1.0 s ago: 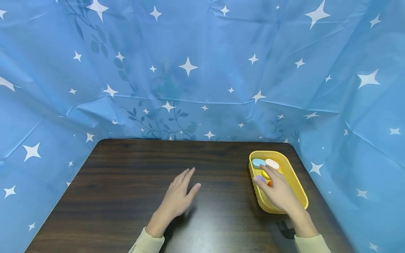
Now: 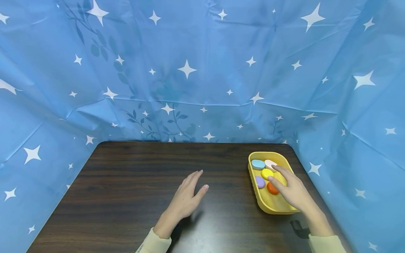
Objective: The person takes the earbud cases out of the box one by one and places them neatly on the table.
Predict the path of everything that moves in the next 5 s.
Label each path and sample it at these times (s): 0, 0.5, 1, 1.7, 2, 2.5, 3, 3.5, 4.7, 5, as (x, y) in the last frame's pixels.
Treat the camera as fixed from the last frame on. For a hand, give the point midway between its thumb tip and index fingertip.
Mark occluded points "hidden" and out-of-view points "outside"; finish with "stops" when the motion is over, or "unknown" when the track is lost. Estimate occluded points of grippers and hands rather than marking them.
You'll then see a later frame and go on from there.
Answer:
left hand: (207, 179) (211, 179) (213, 178) (220, 177) (223, 176) (225, 176) (229, 176) (236, 176) (250, 174) (253, 175)
right hand: (274, 172) (281, 170) (287, 169) (292, 170) (293, 173) (293, 175) (295, 175) (298, 176) stops

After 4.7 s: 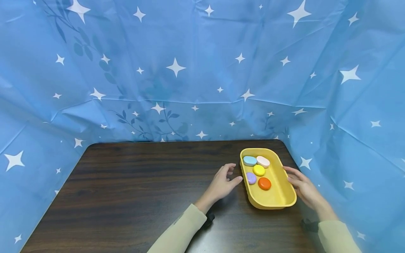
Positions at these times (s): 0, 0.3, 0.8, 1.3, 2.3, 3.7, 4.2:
yellow plastic box: (268, 178) (268, 178) (268, 178) (267, 178) (266, 178) (259, 177) (255, 177)
left hand: (243, 171) (245, 172) (252, 175) (253, 177) (250, 177) (242, 177) (238, 176)
right hand: (289, 173) (289, 172) (289, 173) (290, 177) (290, 178) (281, 177) (277, 176)

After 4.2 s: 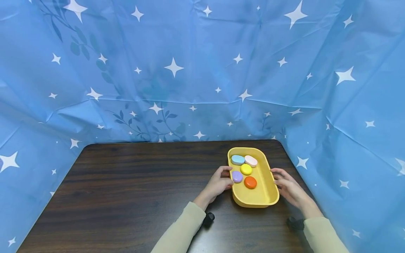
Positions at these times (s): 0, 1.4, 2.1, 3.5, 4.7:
yellow plastic box: (252, 177) (243, 177) (239, 177) (230, 177) (221, 178)
left hand: (236, 176) (226, 176) (221, 176) (213, 176) (203, 177)
right hand: (275, 176) (265, 175) (260, 175) (253, 175) (243, 176)

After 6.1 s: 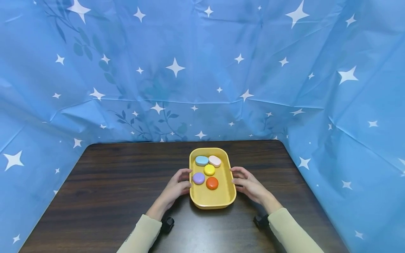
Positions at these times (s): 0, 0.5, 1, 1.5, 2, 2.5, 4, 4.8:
yellow plastic box: (212, 178) (208, 178) (205, 179) (202, 179) (199, 179) (196, 179) (187, 180) (182, 180)
left hand: (194, 178) (190, 178) (187, 178) (184, 179) (181, 179) (178, 179) (169, 179) (164, 180)
right hand: (234, 175) (231, 175) (228, 176) (225, 176) (222, 176) (219, 177) (211, 177) (205, 178)

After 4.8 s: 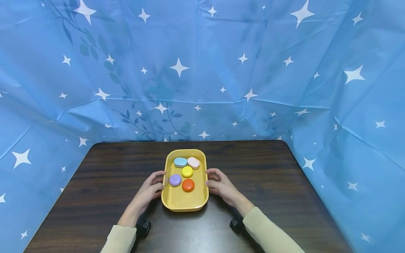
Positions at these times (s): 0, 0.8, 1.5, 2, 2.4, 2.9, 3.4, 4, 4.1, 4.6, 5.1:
right hand: (208, 177) (206, 178) (204, 178) (204, 179) (204, 179) (204, 176) (200, 177) (193, 179) (192, 179) (188, 181) (186, 183)

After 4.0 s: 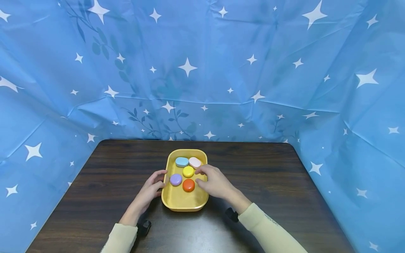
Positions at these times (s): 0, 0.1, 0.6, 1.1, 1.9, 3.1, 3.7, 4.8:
right hand: (198, 178) (197, 179) (193, 181) (191, 182) (189, 186) (186, 190) stops

